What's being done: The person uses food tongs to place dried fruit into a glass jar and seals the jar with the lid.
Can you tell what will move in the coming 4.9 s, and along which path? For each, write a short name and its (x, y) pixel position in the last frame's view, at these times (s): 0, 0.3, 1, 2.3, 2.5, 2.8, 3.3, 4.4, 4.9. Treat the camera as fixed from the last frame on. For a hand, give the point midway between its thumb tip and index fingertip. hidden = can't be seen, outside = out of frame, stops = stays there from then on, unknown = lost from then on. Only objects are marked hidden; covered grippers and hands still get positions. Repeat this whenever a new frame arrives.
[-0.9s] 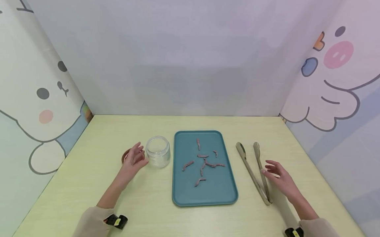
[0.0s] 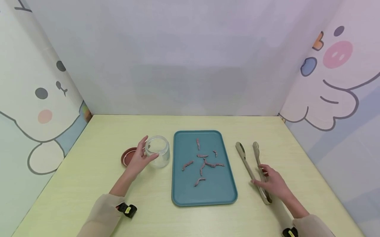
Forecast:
metal food tongs: (255, 172) (255, 172) (258, 164) (243, 150) (238, 149) (227, 149) (216, 154) (214, 155) (218, 151)
right hand: (257, 176) (258, 176) (268, 172) (250, 159) (245, 159) (235, 159) (222, 163) (220, 163) (224, 160)

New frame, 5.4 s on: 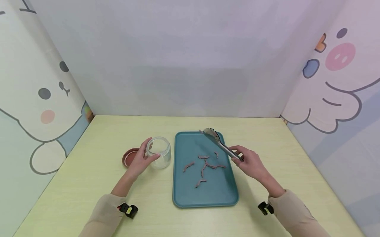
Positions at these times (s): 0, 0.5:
straight dried fruit strip: (201, 132) (195, 127)

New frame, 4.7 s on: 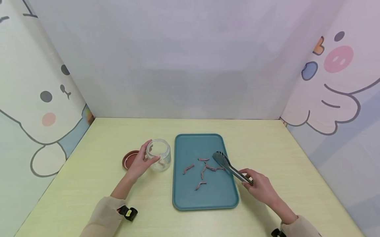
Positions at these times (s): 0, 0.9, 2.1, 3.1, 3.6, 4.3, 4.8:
metal food tongs: (235, 170) (234, 162) (201, 150) (199, 147) (226, 149) (239, 158) (235, 160)
right hand: (242, 180) (242, 171) (208, 158) (207, 156) (232, 157) (247, 164) (243, 165)

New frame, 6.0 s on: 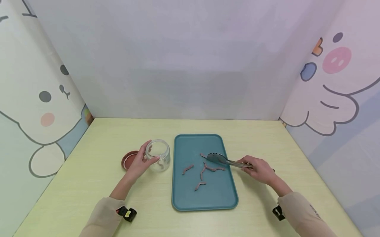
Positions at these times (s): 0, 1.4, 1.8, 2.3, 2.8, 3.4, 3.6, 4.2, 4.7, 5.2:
metal food tongs: (235, 163) (224, 144) (211, 144) (199, 148) (195, 150) (213, 148) (218, 150) (225, 159) (220, 165) (218, 165)
curved dried fruit strip: (204, 156) (188, 134) (175, 138) (162, 142) hidden hidden hidden hidden hidden hidden
right hand: (242, 169) (231, 150) (219, 150) (206, 153) (202, 155) (219, 152) (225, 155) (231, 164) (227, 169) (224, 168)

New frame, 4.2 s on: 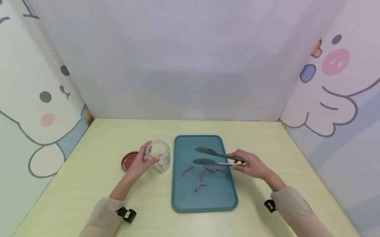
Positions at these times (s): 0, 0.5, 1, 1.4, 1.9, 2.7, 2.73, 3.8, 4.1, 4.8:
metal food tongs: (224, 160) (220, 166) (218, 166) (218, 167) (219, 167) (226, 150) (226, 150) (209, 143) (202, 145) (199, 146)
wavy dried fruit strip: (188, 169) (188, 169) (188, 169) (186, 169) (186, 165) (191, 142) (191, 141) (170, 138) (163, 141) hidden
right hand: (231, 164) (227, 170) (224, 169) (224, 170) (225, 171) (232, 156) (232, 155) (215, 147) (209, 149) (205, 151)

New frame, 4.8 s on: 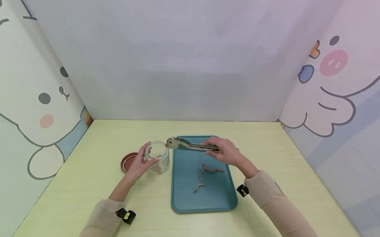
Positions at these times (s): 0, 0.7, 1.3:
metal food tongs: (199, 147) (219, 151) (233, 163)
right hand: (204, 151) (226, 157) (240, 168)

